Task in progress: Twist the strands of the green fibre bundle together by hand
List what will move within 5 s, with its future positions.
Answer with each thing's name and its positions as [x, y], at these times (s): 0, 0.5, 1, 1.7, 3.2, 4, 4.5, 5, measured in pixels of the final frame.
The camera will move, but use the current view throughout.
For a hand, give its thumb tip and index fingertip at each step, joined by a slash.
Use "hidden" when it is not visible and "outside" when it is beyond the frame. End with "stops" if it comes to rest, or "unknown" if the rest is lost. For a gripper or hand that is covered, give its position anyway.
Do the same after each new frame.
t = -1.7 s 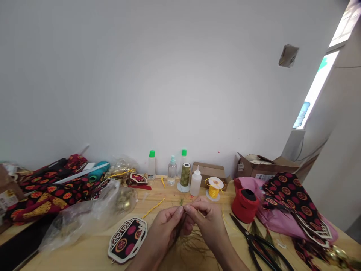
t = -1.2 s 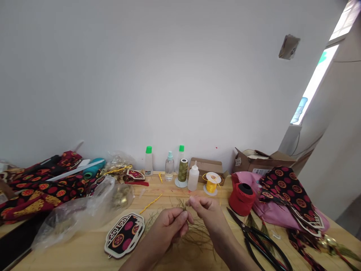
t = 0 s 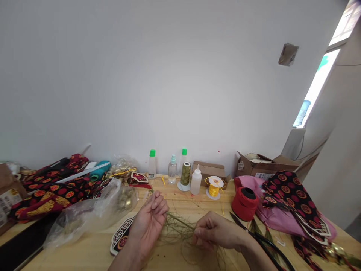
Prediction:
green fibre bundle: [176, 220] [178, 229] [179, 229] [179, 224] [189, 231] [175, 223] [182, 227] [182, 237]
left hand: [159, 195]/[155, 196] [178, 201]/[177, 213] [183, 204]/[191, 204] [178, 200]/[181, 205] [193, 220]/[187, 239] [182, 202]/[186, 214] [186, 209]/[189, 223] [194, 224]/[188, 236]
right hand: [194, 230]/[194, 248] [205, 203]/[206, 220] [189, 211]/[191, 232] [183, 227]/[188, 249] [239, 180]/[234, 182] [178, 214]/[176, 219] [185, 212]/[186, 214] [186, 216]/[184, 207]

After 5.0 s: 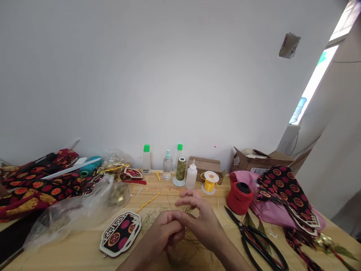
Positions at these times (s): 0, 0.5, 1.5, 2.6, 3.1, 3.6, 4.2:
green fibre bundle: [174, 235] [177, 230] [173, 232] [171, 220] [172, 226] [171, 217] [169, 225]
left hand: [187, 220]/[180, 233] [189, 220]/[193, 228] [183, 209]/[186, 219] unknown
right hand: [179, 213]/[176, 204] [196, 192]/[196, 198] [186, 199]/[186, 207] [177, 206]/[169, 230] [180, 205]/[180, 218] [188, 195]/[181, 202] [182, 204]/[179, 209]

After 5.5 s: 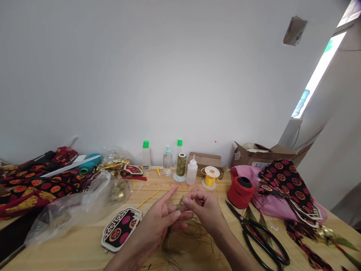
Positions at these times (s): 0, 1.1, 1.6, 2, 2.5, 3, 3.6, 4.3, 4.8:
green fibre bundle: [170, 226] [174, 214] [180, 206] [181, 203] [175, 211] [175, 214] [176, 213] stops
left hand: [185, 209]/[177, 186] [176, 197]/[173, 182] [167, 193]/[161, 182] [180, 200]/[186, 218] [179, 201]/[186, 197] [176, 199]/[178, 198] [178, 201]/[174, 190] [185, 207]/[190, 201] [187, 209]/[192, 205]
right hand: [184, 199]/[184, 204] [173, 207]/[173, 225] [180, 201]/[180, 219] [183, 197]/[183, 214] [175, 207]/[173, 225] [173, 207]/[169, 226] [176, 206]/[172, 224] [184, 202]/[181, 196] [182, 205]/[178, 199]

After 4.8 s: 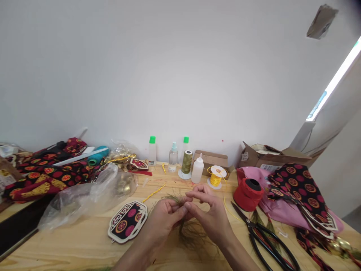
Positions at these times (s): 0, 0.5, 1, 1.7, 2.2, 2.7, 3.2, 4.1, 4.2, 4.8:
green fibre bundle: [184, 212] [185, 214] [185, 216] [178, 207] [177, 204] [179, 208] [172, 213] [184, 217] [184, 217] [182, 226]
left hand: [194, 207]/[199, 203] [198, 213]/[203, 211] [198, 215]/[203, 213] [182, 198]/[184, 193] [182, 199]/[184, 193] [180, 196]/[182, 194] [174, 193]/[177, 193] [192, 203]/[188, 222] [191, 203]/[189, 220] [189, 203]/[192, 215]
right hand: [188, 203]/[184, 196] [190, 201]/[186, 203] [195, 194]/[191, 194] [176, 219]/[175, 215] [182, 216]/[175, 217] [185, 220]/[181, 220] [183, 228]/[178, 234] [188, 199]/[186, 222] [190, 198]/[187, 211] [194, 199]/[191, 202]

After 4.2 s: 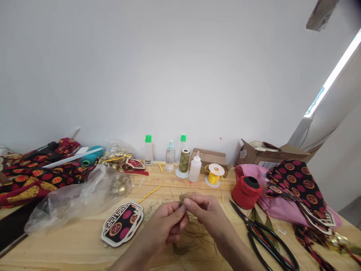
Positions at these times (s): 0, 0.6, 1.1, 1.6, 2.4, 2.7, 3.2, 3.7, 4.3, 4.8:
green fibre bundle: [180, 218] [177, 227] [178, 224] [173, 225] [172, 206] [177, 207] [190, 200] [186, 210] [181, 195] [173, 197]
left hand: [187, 203]/[185, 221] [185, 204]/[189, 216] [183, 202]/[195, 214] [183, 204]/[191, 207] [174, 193]/[177, 186] [177, 197]/[173, 186] [182, 198]/[182, 215] [189, 204]/[201, 210] [179, 186]/[181, 182] [169, 185]/[170, 182]
right hand: [186, 199]/[183, 212] [190, 199]/[187, 202] [199, 185]/[193, 192] [197, 186]/[193, 201] [172, 214]/[164, 212] [184, 204]/[188, 222] [194, 190]/[192, 204] [188, 199]/[187, 213] [186, 196]/[182, 208] [178, 202]/[172, 208]

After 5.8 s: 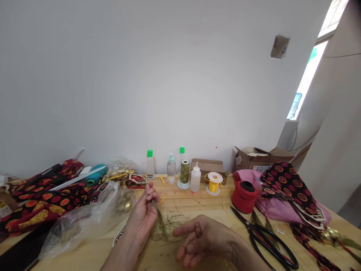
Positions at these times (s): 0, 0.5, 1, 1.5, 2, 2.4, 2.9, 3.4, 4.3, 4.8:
green fibre bundle: [159, 217] [161, 217] [172, 214] [156, 210] [150, 213] [170, 216] [184, 217] [182, 217] [178, 217] [179, 217]
left hand: [150, 189]/[149, 182] [152, 191]/[152, 182] [160, 179]/[163, 172] [146, 184]/[148, 174] [140, 187]/[141, 178] [174, 197]/[175, 201] [192, 211]/[191, 228] [188, 208]/[191, 219] [187, 204]/[187, 216] [188, 204]/[189, 216]
right hand: [190, 253]/[174, 236] [182, 221]/[180, 227] [185, 226]/[169, 239] [179, 248]/[169, 242] [184, 235]/[181, 242] [192, 226]/[193, 240] [189, 226]/[189, 228] [199, 206]/[200, 215] [195, 200]/[196, 210] [195, 200]/[195, 209]

